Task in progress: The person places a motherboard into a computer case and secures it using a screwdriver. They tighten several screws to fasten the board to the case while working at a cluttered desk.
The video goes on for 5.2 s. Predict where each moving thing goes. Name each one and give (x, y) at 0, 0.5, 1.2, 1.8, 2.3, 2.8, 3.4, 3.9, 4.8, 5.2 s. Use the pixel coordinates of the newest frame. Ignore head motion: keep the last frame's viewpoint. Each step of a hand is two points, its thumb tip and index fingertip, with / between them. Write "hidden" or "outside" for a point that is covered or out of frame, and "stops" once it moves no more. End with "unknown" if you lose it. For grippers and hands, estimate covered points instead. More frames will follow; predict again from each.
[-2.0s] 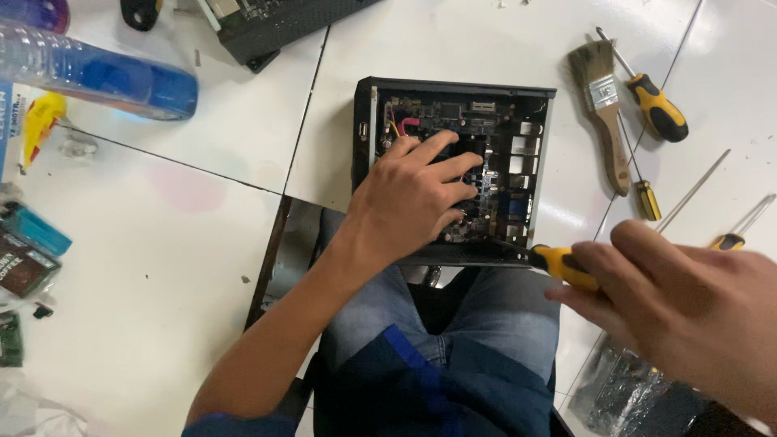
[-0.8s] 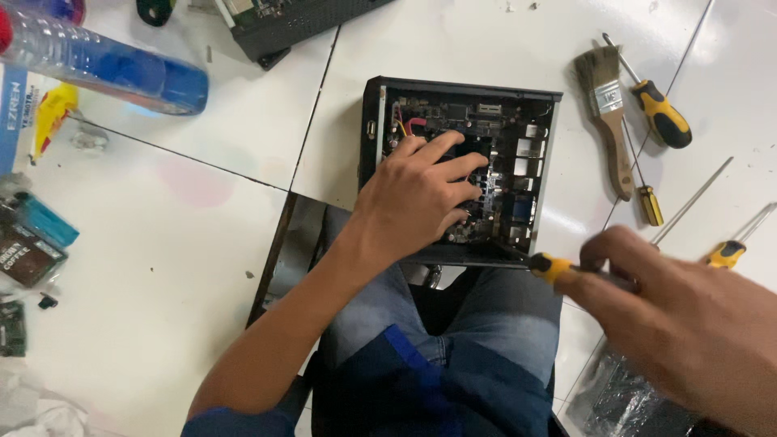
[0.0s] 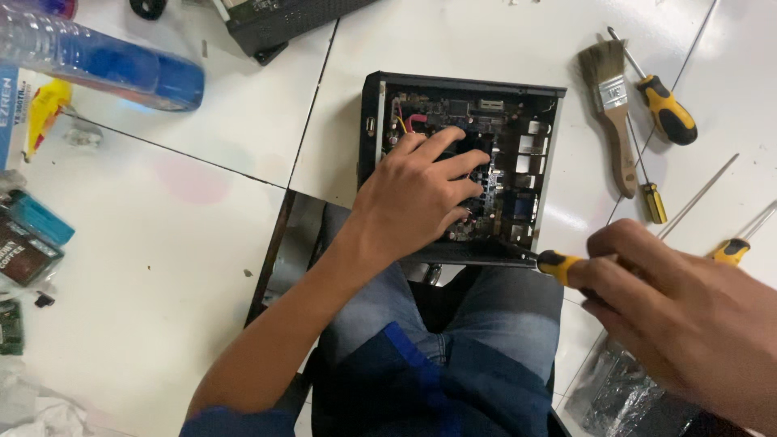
open black computer case with motherboard: (461, 170) (460, 170) (460, 170) (461, 169) (459, 165) (466, 133) (467, 96) (468, 96) (473, 128) (468, 158)
large yellow and black screwdriver: (563, 267) (571, 254) (565, 254) (565, 258) (571, 245) (579, 188) (594, 184) (596, 178) (627, 150) (622, 153)
left hand: (461, 207)/(474, 189) (459, 209)/(471, 190) (462, 204)/(473, 187) (461, 206)/(474, 188) (461, 206)/(473, 183) (473, 179)/(487, 154) (486, 140)/(490, 106) (488, 136)/(490, 104) (505, 153)/(492, 128) (521, 191)/(497, 159)
right hand: (591, 310)/(574, 271) (584, 261)/(594, 193) (575, 282)/(599, 238) (585, 296)/(586, 265) (568, 272)/(580, 214) (599, 196)/(580, 156) (590, 181)/(626, 160) (607, 163)/(624, 143) (630, 148)/(645, 114) (630, 154)/(640, 123)

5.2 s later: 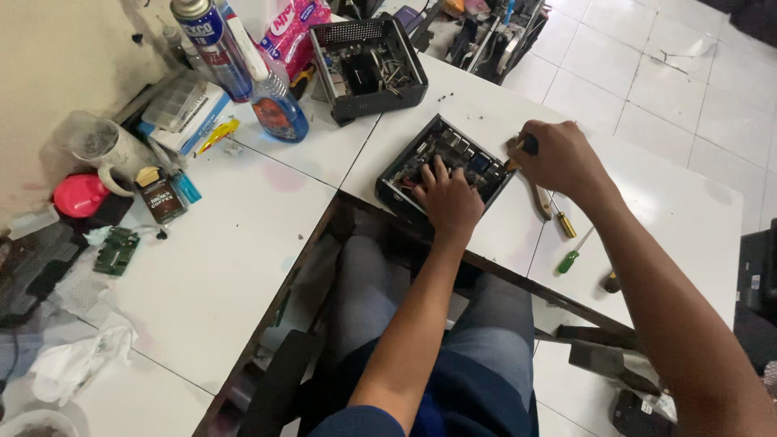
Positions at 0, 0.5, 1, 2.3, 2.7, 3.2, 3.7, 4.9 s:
open black computer case with motherboard: (444, 174) (450, 187) (468, 177) (470, 171) stops
large yellow and black screwdriver: (515, 158) (558, 128) (546, 121) (532, 151) (533, 163) (529, 179) (525, 183) (513, 225)
small metal screw: hidden hidden hidden hidden (462, 125) (443, 154) (441, 159) (487, 156)
left hand: (474, 191)/(460, 176) (427, 242)/(439, 220) (504, 233)/(509, 206) (447, 90)/(449, 95) (458, 129)/(460, 125) (438, 156)/(444, 152) (435, 160)/(442, 157) (485, 162)/(487, 156)
right hand: (516, 155)/(519, 145) (553, 114)/(563, 115) (583, 110)/(564, 126) (555, 155)/(548, 156) (567, 169)/(550, 169) (559, 183)/(548, 179) (555, 185)/(544, 182) (525, 239)/(522, 229)

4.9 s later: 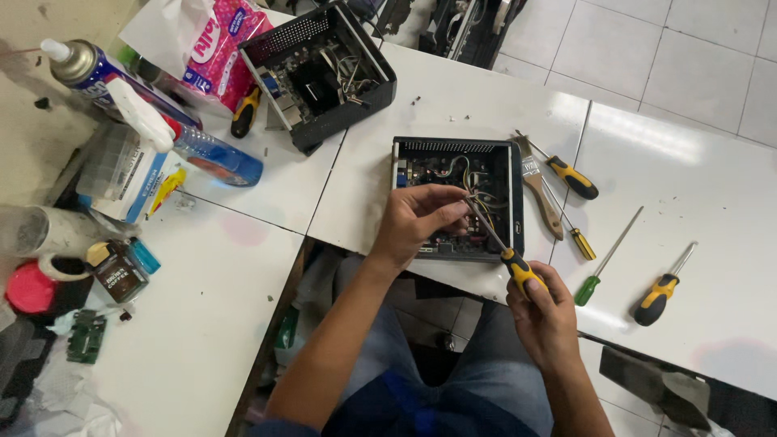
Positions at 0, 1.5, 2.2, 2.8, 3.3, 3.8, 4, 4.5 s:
large yellow and black screwdriver: (515, 263) (538, 151) (525, 143) (521, 140) (515, 112) (516, 122) (511, 119) (509, 126)
left hand: (465, 209)/(468, 197) (481, 266)/(479, 179) (482, 269)/(478, 185) (482, 268)/(475, 188) (485, 270)/(476, 189) (488, 263)/(479, 182) stops
right hand: (531, 283)/(527, 267) (546, 159)/(554, 142) (531, 149)/(537, 136) (530, 141)/(536, 135) (525, 91)/(536, 95) (517, 109)/(541, 107) (519, 113)/(536, 92) (501, 98)/(524, 95)

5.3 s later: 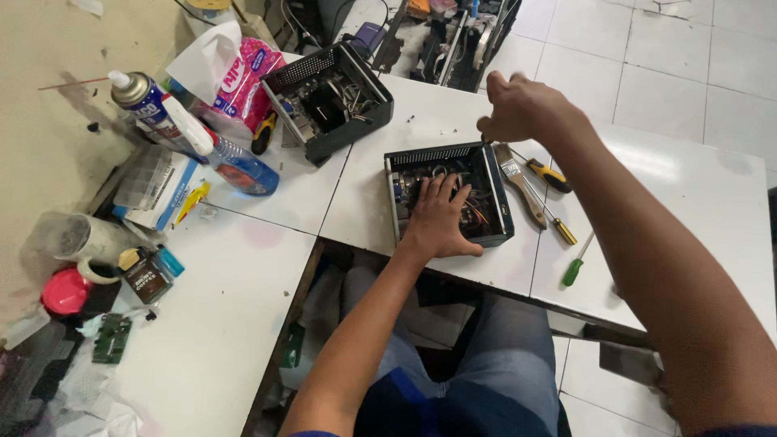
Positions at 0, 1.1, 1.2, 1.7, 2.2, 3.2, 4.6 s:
right hand: (481, 122)/(496, 95) (472, 105)/(499, 103) (476, 126)/(469, 95) (478, 122)/(474, 118) (471, 98)/(494, 105) (480, 126)/(477, 108) (474, 115)/(494, 132)

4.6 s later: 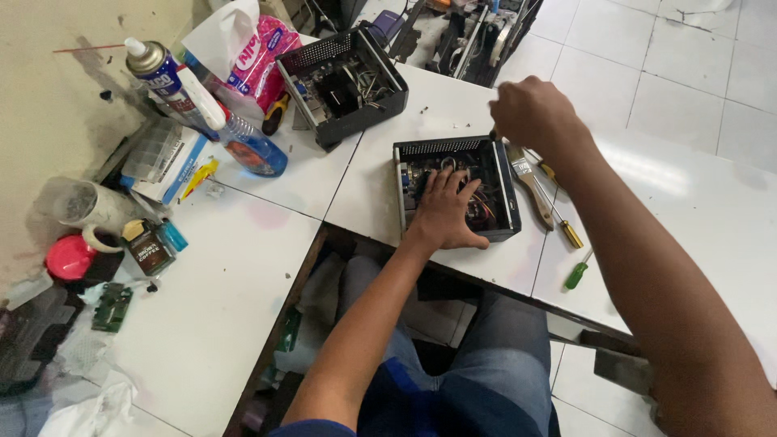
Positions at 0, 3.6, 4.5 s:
open black computer case with motherboard: (456, 191) (453, 190) (450, 205)
left hand: (487, 246)/(478, 180) (478, 244)/(480, 183) (472, 263)/(474, 199)
right hand: (489, 109)/(508, 129) (502, 195)/(500, 173) (515, 146)/(512, 127)

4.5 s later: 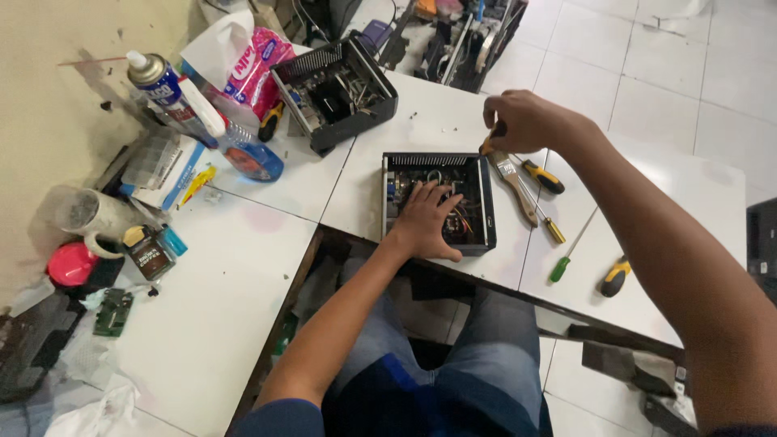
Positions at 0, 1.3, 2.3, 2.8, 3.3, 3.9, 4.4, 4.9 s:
left hand: (461, 259)/(461, 198) (462, 256)/(462, 195) (443, 130)/(448, 119) (414, 118)/(418, 106) (416, 110)/(425, 102) (432, 116)/(441, 102) (430, 106)/(438, 101) (428, 117)/(429, 102)
right hand: (497, 146)/(494, 128) (483, 148)/(489, 134) (510, 157)/(514, 157) (502, 163)/(510, 159) (499, 162)/(507, 157) (496, 163)/(505, 157) (495, 160)/(502, 158) (507, 166)/(516, 162)

